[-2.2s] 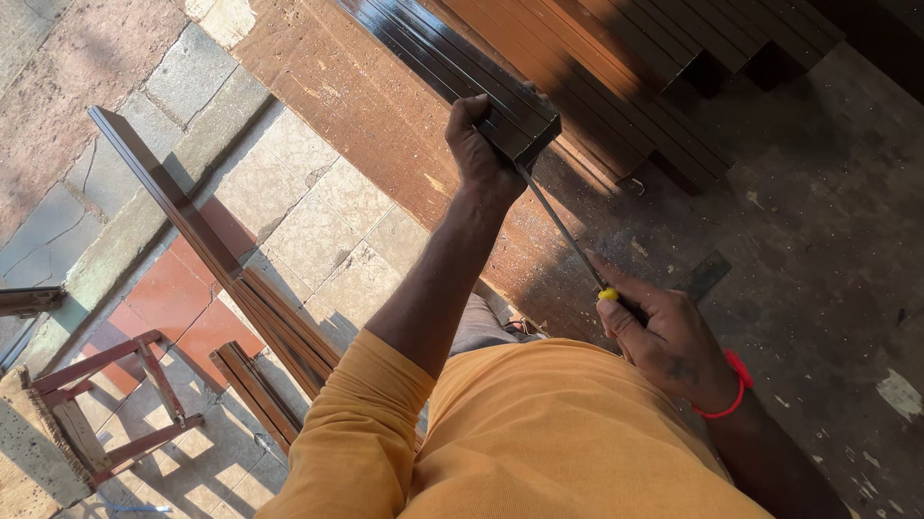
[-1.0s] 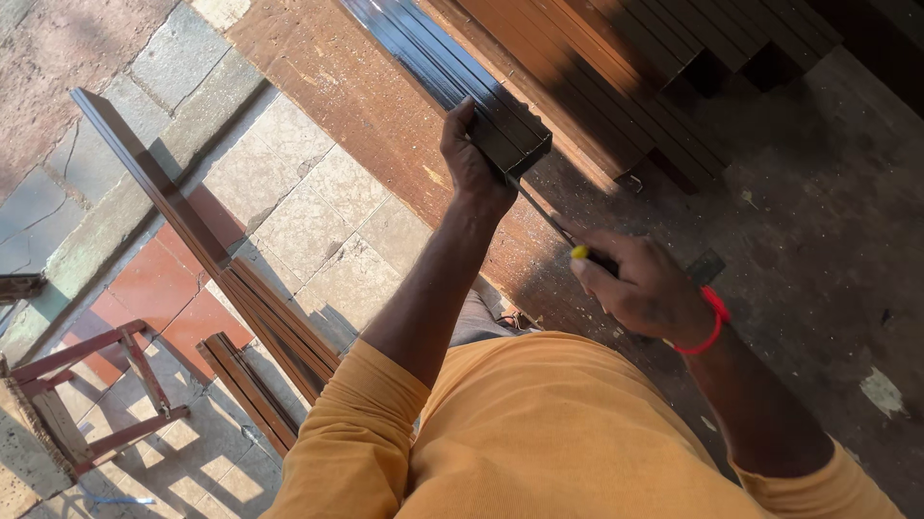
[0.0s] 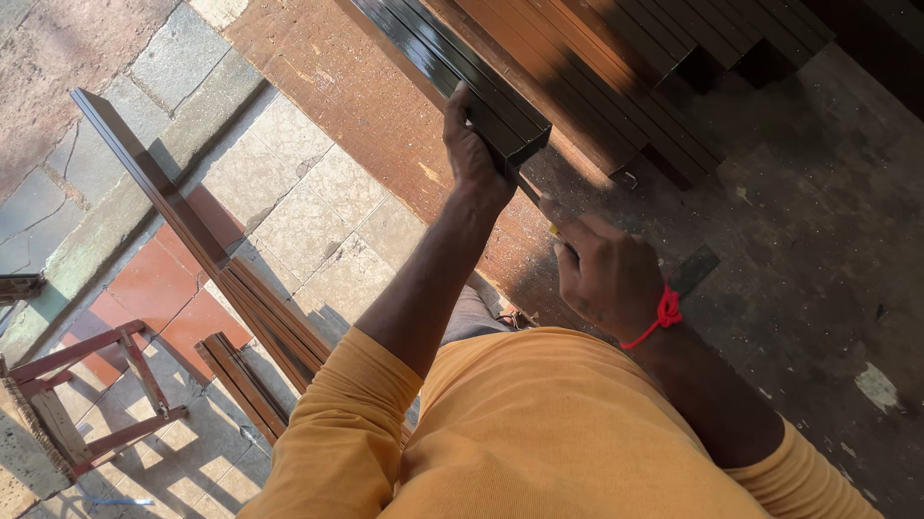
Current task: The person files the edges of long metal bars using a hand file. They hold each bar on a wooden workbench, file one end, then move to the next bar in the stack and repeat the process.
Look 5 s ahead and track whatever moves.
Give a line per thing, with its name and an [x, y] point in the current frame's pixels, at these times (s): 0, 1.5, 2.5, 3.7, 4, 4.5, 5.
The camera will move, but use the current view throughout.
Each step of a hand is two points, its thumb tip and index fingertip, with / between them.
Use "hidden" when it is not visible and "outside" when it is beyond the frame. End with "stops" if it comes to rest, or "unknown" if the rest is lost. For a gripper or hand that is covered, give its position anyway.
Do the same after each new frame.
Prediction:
hand file with yellow and black handle: [537, 202] [540, 223] [555, 205] [599, 220] [667, 154] [659, 161] [636, 195]
long brown grooved metal bar: [437, 58] [416, 57] [402, 57] [393, 36] outside [377, 11] outside
left hand: [456, 84]/[493, 84] [440, 89]/[479, 87] [440, 92]/[466, 89] [454, 89]/[487, 78] [596, 97]/[605, 104] [609, 111]/[612, 108] [614, 102]/[613, 102]
right hand: [566, 252]/[546, 199] [561, 250]/[540, 214] [580, 229]/[559, 192] [618, 276]/[612, 232] [620, 231]/[668, 177] [611, 221]/[655, 171] [611, 221]/[660, 169]

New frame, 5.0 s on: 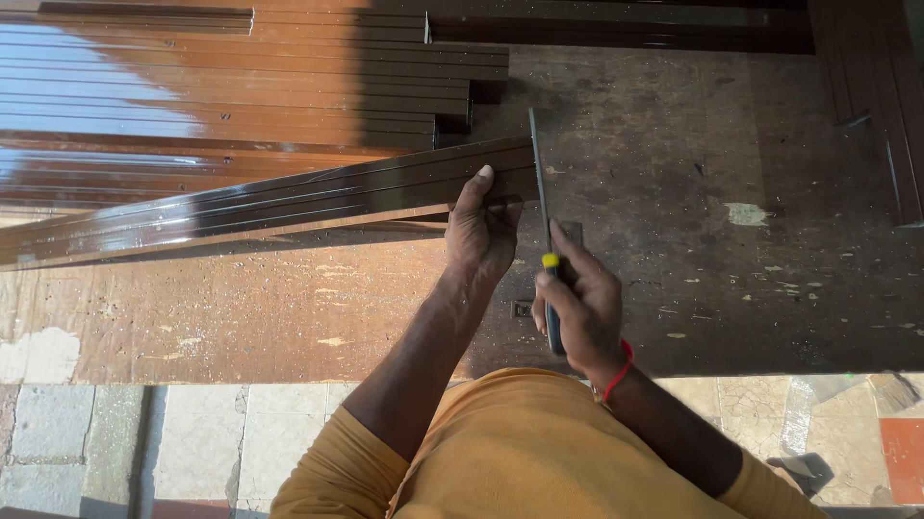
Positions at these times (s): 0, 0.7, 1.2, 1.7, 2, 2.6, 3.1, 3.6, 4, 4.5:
hand file with yellow and black handle: [546, 228] [496, 305] [425, 290] [418, 288] [481, 290] [453, 291] [443, 250] [570, 204] [578, 210] [604, 187]
long brown grooved metal bar: [260, 205] [305, 252] [327, 253] [313, 263] [313, 267] [321, 253] [308, 255] [293, 191] [308, 217] [312, 217]
left hand: [486, 174]/[486, 173] [333, 268]/[362, 236] [349, 271]/[376, 242] [345, 274]/[377, 247] [339, 278]/[360, 253] [353, 273]/[375, 250] [364, 264]/[388, 239] [507, 196]/[515, 194] [520, 192]/[526, 192] [516, 221]/[508, 188]
right hand: [542, 257]/[549, 200] [552, 332]/[512, 302] [478, 312]/[433, 287] [475, 305]/[437, 281] [549, 316]/[511, 290] [487, 306]/[446, 281] [496, 285]/[467, 246] [567, 275]/[579, 220] [573, 273]/[586, 210] [604, 239]/[605, 191]

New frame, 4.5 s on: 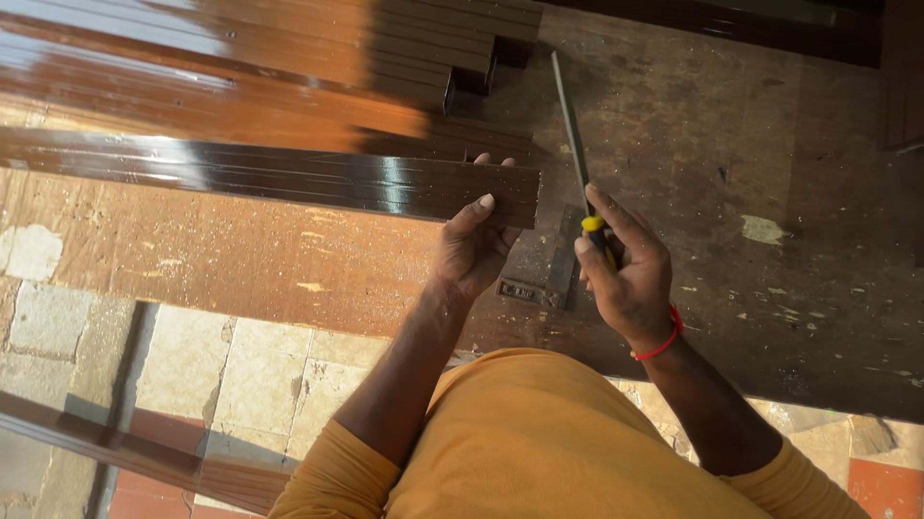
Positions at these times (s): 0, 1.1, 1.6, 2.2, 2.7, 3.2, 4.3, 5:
hand file with yellow and black handle: [582, 176] [588, 249] [579, 244] [603, 247] [561, 186] [550, 162] [556, 271] [534, 189]
long brown grooved metal bar: [260, 172] [274, 155] [265, 162] [295, 178] [303, 180] [304, 190] [312, 181] [220, 178]
left hand: [486, 200]/[484, 162] [489, 210]/[499, 207] [486, 214]/[496, 205] [500, 240]/[507, 215] [510, 249]/[508, 216] [513, 261]/[512, 223] [414, 207]/[435, 195] [453, 180]/[466, 166]
right hand: [574, 232]/[582, 181] [608, 298]/[603, 257] [603, 277]/[588, 237] [637, 303]/[626, 262] [598, 232]/[583, 206] [578, 211]/[562, 185] [602, 307]/[579, 275] [539, 240]/[546, 190]

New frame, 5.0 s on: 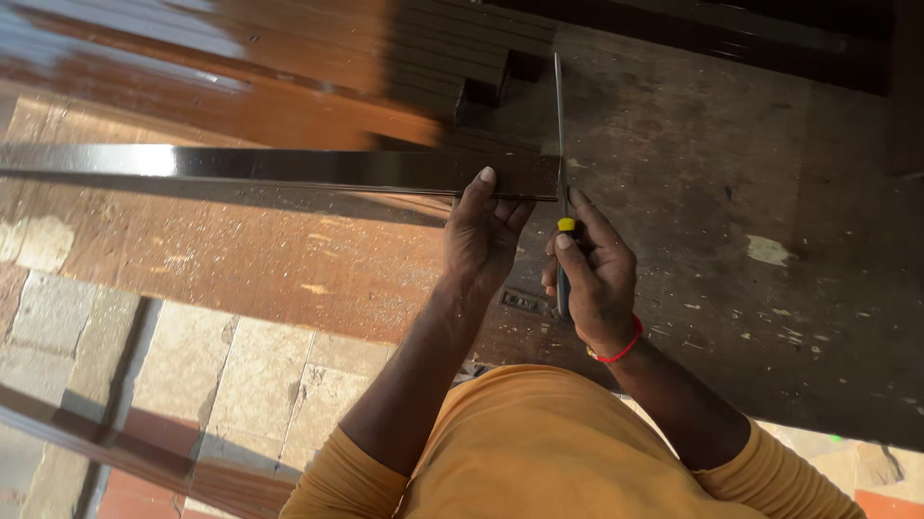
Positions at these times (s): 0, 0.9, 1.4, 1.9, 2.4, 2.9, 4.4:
hand file with yellow and black handle: [563, 187] [535, 184] [517, 171] [521, 185] [585, 144] [501, 256] [487, 268]
long brown grooved metal bar: [267, 167] [240, 154] [226, 166] [227, 162] [270, 163] [275, 179] [318, 194]
left hand: [484, 177]/[497, 166] [461, 150]/[476, 147] [450, 153]/[473, 153] [433, 151]/[458, 145] [422, 197]/[456, 154] [327, 215]/[388, 179] [342, 221]/[400, 188]
right hand: [566, 238]/[575, 190] [526, 243]/[540, 194] [520, 248]/[530, 197] [513, 224]/[521, 174] [578, 212]/[602, 158] [556, 291]/[518, 256] [517, 286]/[478, 252]

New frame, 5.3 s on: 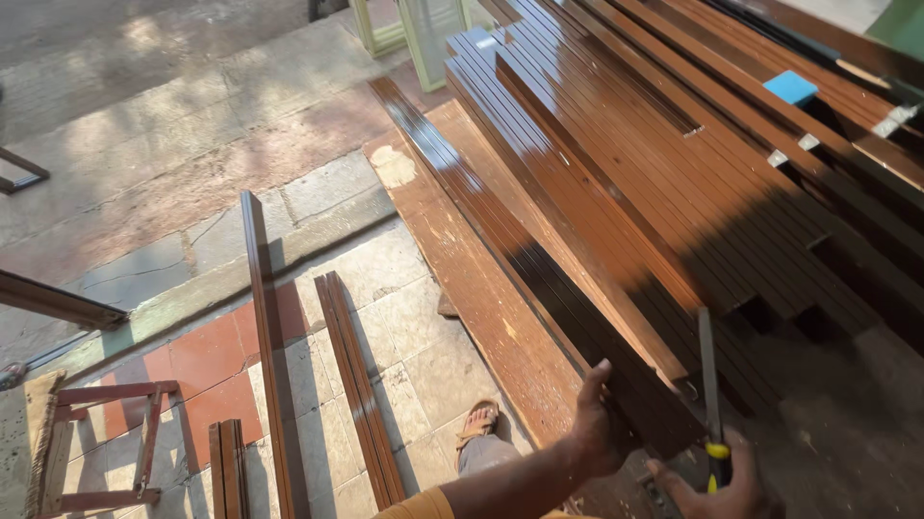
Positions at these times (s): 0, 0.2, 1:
hand file with yellow and black handle: [713, 411] [739, 428] [745, 458]
long brown grooved metal bar: [517, 252] [526, 269] [614, 267]
left hand: [603, 359]/[653, 374] [615, 376]/[655, 380] [643, 313]/[648, 316]
right hand: [657, 467]/[723, 436] [692, 444]/[747, 438] [721, 518]/[748, 481]

